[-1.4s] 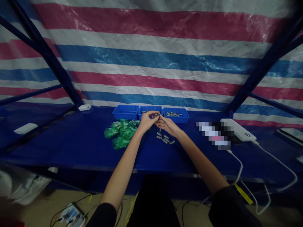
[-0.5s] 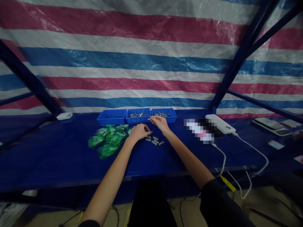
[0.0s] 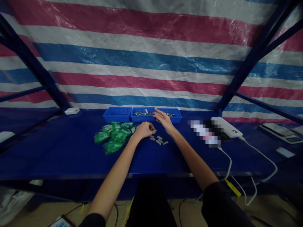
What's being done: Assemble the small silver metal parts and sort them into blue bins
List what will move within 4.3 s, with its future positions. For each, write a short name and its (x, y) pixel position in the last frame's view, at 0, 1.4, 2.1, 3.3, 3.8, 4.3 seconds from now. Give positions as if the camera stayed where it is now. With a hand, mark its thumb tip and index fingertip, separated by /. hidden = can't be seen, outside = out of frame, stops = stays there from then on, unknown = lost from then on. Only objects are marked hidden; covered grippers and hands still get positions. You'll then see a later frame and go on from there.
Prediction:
small silver metal part: (153, 131) (155, 120) hidden hidden hidden hidden
small silver metal part: (152, 136) (152, 134) (154, 118) (156, 119) hidden hidden
small silver metal part: (152, 139) (152, 139) (152, 139) (153, 133) (153, 123) (152, 118)
left hand: (156, 132)/(154, 131) (157, 136)/(156, 135) (153, 119)/(153, 119) (156, 134)/(153, 133) (155, 124)/(153, 123) (152, 117)/(153, 115)
right hand: (156, 115)/(154, 110) (156, 116)/(156, 120) (154, 116)/(150, 119) (156, 116)/(155, 119) (154, 117)/(152, 118) (151, 121)/(149, 118)

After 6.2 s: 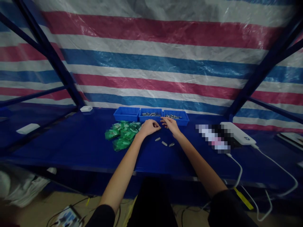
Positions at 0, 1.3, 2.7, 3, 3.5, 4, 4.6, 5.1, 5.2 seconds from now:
small silver metal part: (158, 139) (157, 137) (163, 120) hidden hidden hidden hidden hidden hidden
small silver metal part: (164, 144) (164, 144) (164, 144) (164, 141) (158, 118) (164, 119) hidden hidden hidden
small silver metal part: (171, 144) (171, 144) (171, 144) (171, 144) (171, 144) (171, 144) (157, 125) (151, 126) (154, 122)
left hand: (160, 128)/(159, 128) (159, 139)/(161, 135) (162, 147)/(165, 136) (164, 143)/(164, 140) (158, 118)/(157, 118) (171, 148)/(167, 140) (158, 127)/(157, 128) (144, 126)/(142, 125) (132, 125)/(132, 122)
right hand: (163, 118)/(160, 118) (161, 117)/(161, 110) (163, 117)/(163, 120) (161, 117)/(161, 111) (158, 119)/(155, 121) (163, 116)/(162, 117) (158, 122)/(155, 124) (153, 123)/(151, 124) (155, 119)/(154, 121)

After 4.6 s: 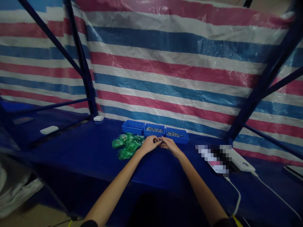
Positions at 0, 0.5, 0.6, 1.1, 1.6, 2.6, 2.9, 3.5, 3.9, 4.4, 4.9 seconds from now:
small green plastic bag: hidden hidden hidden (130, 132) (145, 141) (137, 126) stops
small green plastic bag: hidden hidden hidden hidden hidden (144, 139) (144, 139) (152, 148) (157, 141) (152, 139) (139, 119)
left hand: (161, 142)/(159, 143) (148, 140)/(146, 138) (138, 137)/(138, 135) (132, 130)/(134, 130) (145, 139)/(145, 138) (139, 127)/(139, 124) (142, 142)/(144, 134) (148, 147)/(149, 144) (157, 141)/(155, 142) (150, 138)/(151, 140) (138, 121)/(137, 117)
right hand: (162, 137)/(158, 139) (157, 138)/(155, 138) (159, 134)/(158, 136) (152, 136)/(152, 132) (145, 145)/(146, 139) (147, 149)/(143, 146) (145, 153)/(141, 144) (149, 150)/(149, 146) (153, 145)/(158, 133) (156, 139)/(154, 143) (149, 146)/(151, 137)

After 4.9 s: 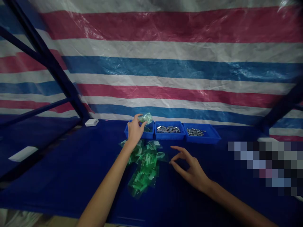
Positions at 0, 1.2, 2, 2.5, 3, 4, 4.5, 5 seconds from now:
small green plastic bag: (160, 156) (164, 163) (177, 147) (176, 152) (142, 126) (146, 131) (147, 128) (147, 128)
small green plastic bag: hidden hidden hidden hidden (154, 148) (154, 148) (156, 148) (160, 153)
left hand: (146, 121)/(142, 115) (166, 173)/(171, 161) (174, 148)/(171, 143) (173, 153)/(170, 154) (139, 127)/(138, 123) (150, 129)/(150, 133) (162, 154)/(160, 147) (164, 154)/(166, 151)
right hand: (173, 163)/(172, 147) (172, 166)/(167, 163) (179, 155)/(178, 146) (184, 154)/(180, 148) (176, 162)/(173, 147) (172, 171)/(165, 166) (171, 175)/(165, 176) (174, 166)/(169, 162)

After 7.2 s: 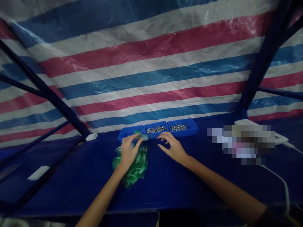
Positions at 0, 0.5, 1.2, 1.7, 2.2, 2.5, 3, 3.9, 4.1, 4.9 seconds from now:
small green plastic bag: (141, 136) (136, 132) (136, 133) (136, 133) (136, 133) (136, 133) (136, 133) (136, 133) (136, 133) hidden
small green plastic bag: hidden hidden hidden (157, 153) (161, 149) (169, 147) (158, 144) (128, 131) (124, 131) (132, 137)
left hand: (141, 139)/(140, 134) (137, 131)/(132, 129) (139, 159)/(138, 149) (152, 158)/(150, 149) (161, 174)/(159, 158) (177, 175)/(175, 159) (157, 148)/(153, 143) (125, 130)/(125, 126) (123, 131)/(123, 127) (131, 133)/(129, 131)
right hand: (162, 145)/(158, 139) (163, 145)/(158, 143) (156, 170)/(150, 152) (163, 156)/(156, 153) (163, 149)/(164, 145) (166, 144)/(167, 139) (162, 147)/(160, 140) (162, 140)/(161, 139) (163, 138)/(162, 138) (166, 158)/(166, 147)

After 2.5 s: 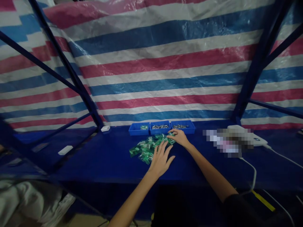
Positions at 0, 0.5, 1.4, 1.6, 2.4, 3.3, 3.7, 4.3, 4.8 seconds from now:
small green plastic bag: (169, 138) (161, 133) (137, 125) (134, 125) (141, 128) (141, 128) (141, 128) hidden hidden
small green plastic bag: hidden hidden hidden (165, 143) (167, 142) (160, 143) (161, 142) (135, 124) (137, 127)
left hand: (173, 157)/(173, 146) (160, 137)/(157, 133) (134, 124)/(134, 121) (133, 124)/(133, 122) (139, 127)/(138, 125) (163, 145)/(160, 140) (161, 146)/(164, 145) (133, 124)/(133, 119) (142, 135)/(144, 134)
right hand: (167, 136)/(169, 133) (164, 137)/(163, 133) (165, 131)/(164, 132) (166, 130)/(165, 132) (166, 148)/(167, 140) (165, 141)/(164, 138) (165, 142)/(166, 144) (167, 132)/(167, 129) (165, 149)/(163, 140)

